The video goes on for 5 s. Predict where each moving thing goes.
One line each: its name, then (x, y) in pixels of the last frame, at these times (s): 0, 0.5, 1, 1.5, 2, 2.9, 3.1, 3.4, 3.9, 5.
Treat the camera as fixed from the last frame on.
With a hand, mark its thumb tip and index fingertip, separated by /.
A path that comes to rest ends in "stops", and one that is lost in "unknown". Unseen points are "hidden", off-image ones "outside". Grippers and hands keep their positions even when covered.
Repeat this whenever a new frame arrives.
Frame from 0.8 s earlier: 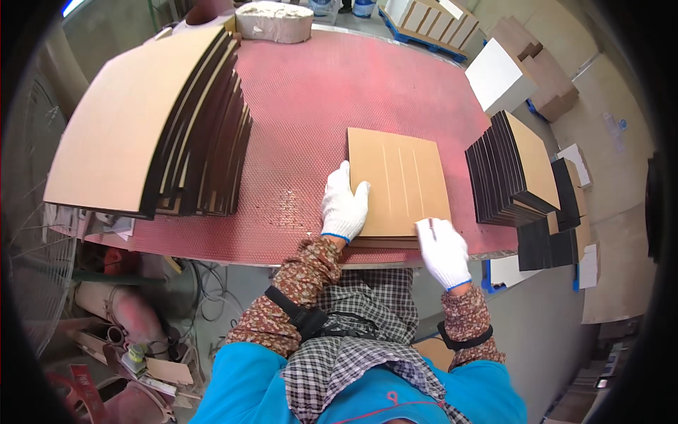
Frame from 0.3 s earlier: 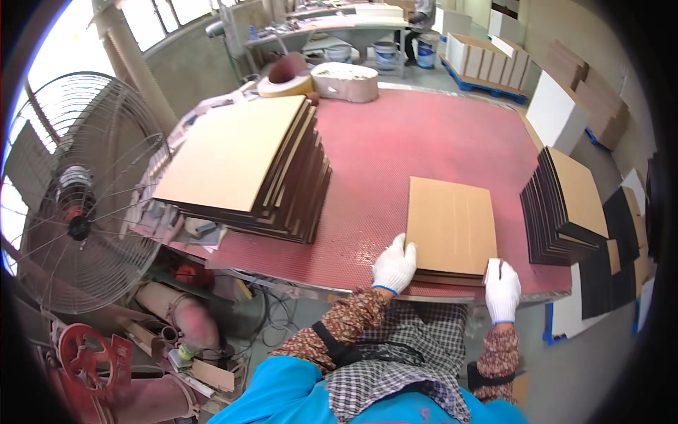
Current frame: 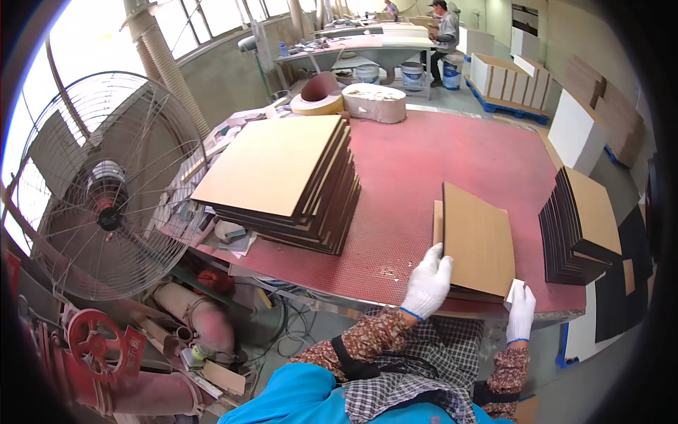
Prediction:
tan rectangular board with dark edges: (479, 242) (384, 186) (274, 168) (270, 162) (264, 160) stops
tan rectangular board with dark edges: (438, 223) (438, 223) (438, 223) (438, 223) (438, 223) (464, 252) (466, 253) (468, 250) (469, 249) (472, 245)
small white sanding block: (515, 290) (478, 271) (299, 253) (286, 239) (483, 279) (493, 261) (493, 233) (493, 233) (486, 284) (475, 284)
left hand: (447, 258)/(439, 244) (302, 231)/(299, 203) (183, 192)/(192, 193) (180, 180)/(196, 182) (398, 270)/(400, 250) (437, 255)/(426, 232) (438, 255)/(427, 233) (440, 254)/(428, 231) stops
right hand: (517, 283)/(508, 285) (488, 258)/(466, 246) (294, 253)/(298, 243) (281, 237)/(289, 230) (481, 284)/(482, 274) (490, 261)/(496, 265) (489, 234)/(494, 237) (490, 235)/(495, 237) (483, 292)/(485, 283) (472, 284)/(477, 287)

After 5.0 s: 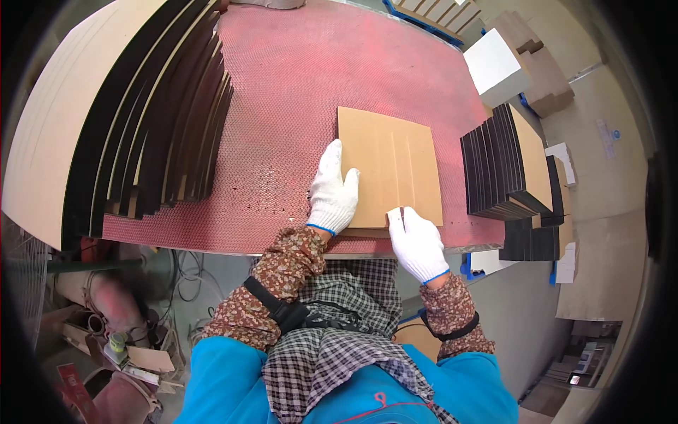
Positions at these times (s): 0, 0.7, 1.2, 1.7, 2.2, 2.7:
tan rectangular board with dark edges: (390, 167) (385, 171) (387, 170) (380, 180) (343, 192) hidden
small white sanding block: (396, 217) (382, 131) (405, 219) (415, 239) (440, 260) (171, 313)
left hand: (353, 172)/(335, 144) (351, 174)/(334, 145) (348, 174)/(330, 147) (313, 192)/(304, 176) (129, 307)/(115, 209) unknown
right hand: (393, 218)/(398, 219) (377, 133)/(383, 136) (405, 221)/(411, 224) (419, 235)/(414, 237) (458, 252)/(432, 227) (158, 327)/(156, 285)

